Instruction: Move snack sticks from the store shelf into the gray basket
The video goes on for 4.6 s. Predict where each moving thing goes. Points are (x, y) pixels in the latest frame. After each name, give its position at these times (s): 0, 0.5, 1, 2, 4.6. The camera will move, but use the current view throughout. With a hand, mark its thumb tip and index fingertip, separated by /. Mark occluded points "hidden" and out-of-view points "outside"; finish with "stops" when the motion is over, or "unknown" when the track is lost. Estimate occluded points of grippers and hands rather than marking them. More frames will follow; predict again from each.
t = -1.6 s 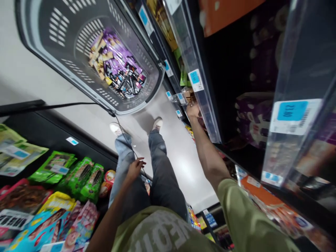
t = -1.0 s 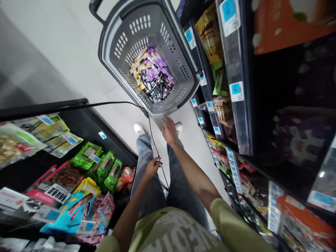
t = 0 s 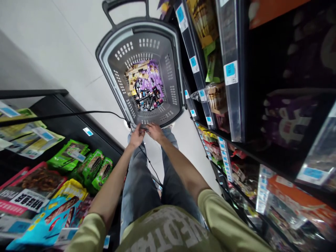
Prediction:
gray shopping basket: (142, 76) (146, 97) (147, 95) (140, 92) (140, 92)
left hand: (143, 133)/(142, 124) (141, 142)/(142, 136) (141, 128)/(144, 124) (143, 125)/(145, 124) unknown
right hand: (147, 131)/(146, 128) (159, 143)/(157, 140) (159, 121)/(158, 119) unknown

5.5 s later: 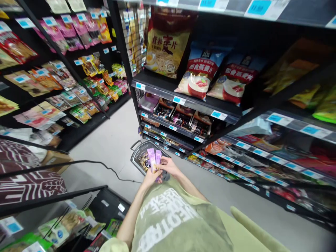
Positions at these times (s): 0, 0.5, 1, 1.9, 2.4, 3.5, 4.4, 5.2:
purple snack stick: (158, 157) (161, 163) (163, 162) (169, 156) (164, 147) (153, 123) (147, 126) (146, 123)
purple snack stick: (152, 159) (152, 163) (152, 164) (150, 155) hidden (145, 134) (139, 128) (138, 127)
left hand: (164, 170)/(161, 172) (163, 173)/(160, 175) (161, 174)/(161, 172) (159, 163)/(160, 165) unknown
right hand: (157, 165)/(157, 160) (162, 156)/(160, 156) (168, 152)/(165, 151) (169, 156)/(166, 157) (165, 143)/(164, 143) (154, 126)/(156, 131) (147, 125)/(150, 130) (145, 126)/(148, 130)

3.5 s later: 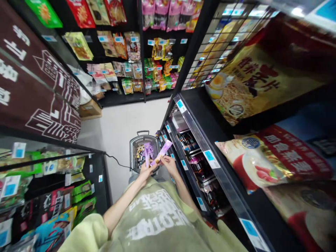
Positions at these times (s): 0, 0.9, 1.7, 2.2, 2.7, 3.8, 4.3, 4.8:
purple snack stick: (163, 151) (155, 151) (157, 145) (146, 152) (175, 121) hidden hidden hidden
purple snack stick: (148, 155) (146, 146) (147, 143) (143, 148) (131, 150) (125, 154) (141, 150) (147, 148)
left hand: (158, 164)/(154, 163) (144, 146)/(153, 154) (151, 151)/(151, 152) (146, 156)/(147, 153) (135, 153)/(136, 153) (130, 157)/(133, 160) (142, 150)/(143, 160) (140, 152)/(141, 149)
right hand: (160, 158)/(159, 161) (154, 150)/(155, 156) (153, 149)/(153, 154) (150, 154)/(147, 150) (177, 121)/(175, 117) (174, 118)/(173, 118) (147, 143)/(144, 145) (157, 143)/(160, 141)

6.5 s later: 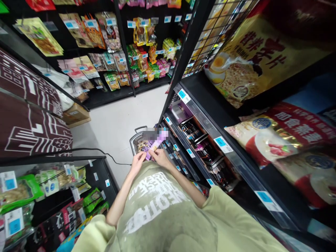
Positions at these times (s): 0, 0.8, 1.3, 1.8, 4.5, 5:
left hand: (146, 153)/(148, 157) (144, 156)/(145, 164) (143, 155)/(145, 164) (145, 155)/(144, 164) (139, 165)/(142, 165) unknown
right hand: (149, 151)/(153, 159) (143, 160)/(150, 166) (144, 161)/(150, 166) (146, 154)/(152, 165) (176, 114)/(176, 114) (155, 171)/(154, 170)

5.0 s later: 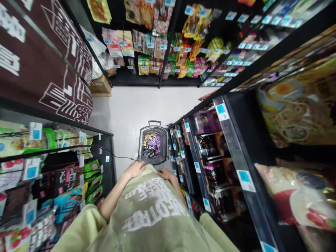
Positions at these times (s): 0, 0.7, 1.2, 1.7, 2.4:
right hand: (158, 170)/(158, 169) (154, 167)/(153, 165) (159, 158)/(158, 157) (159, 153)/(160, 152) (157, 153)/(159, 151)

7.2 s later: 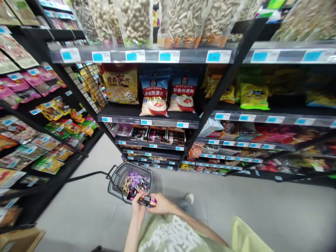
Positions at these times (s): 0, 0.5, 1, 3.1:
bunch of dark-wrapped snack bars: (144, 200) (154, 197) (168, 197) (159, 208)
left hand: (143, 192)/(139, 191) (159, 202)/(157, 195) (162, 202)/(162, 191) (159, 213)/(165, 210)
right hand: (149, 211)/(151, 205) (163, 185)/(163, 185) unknown

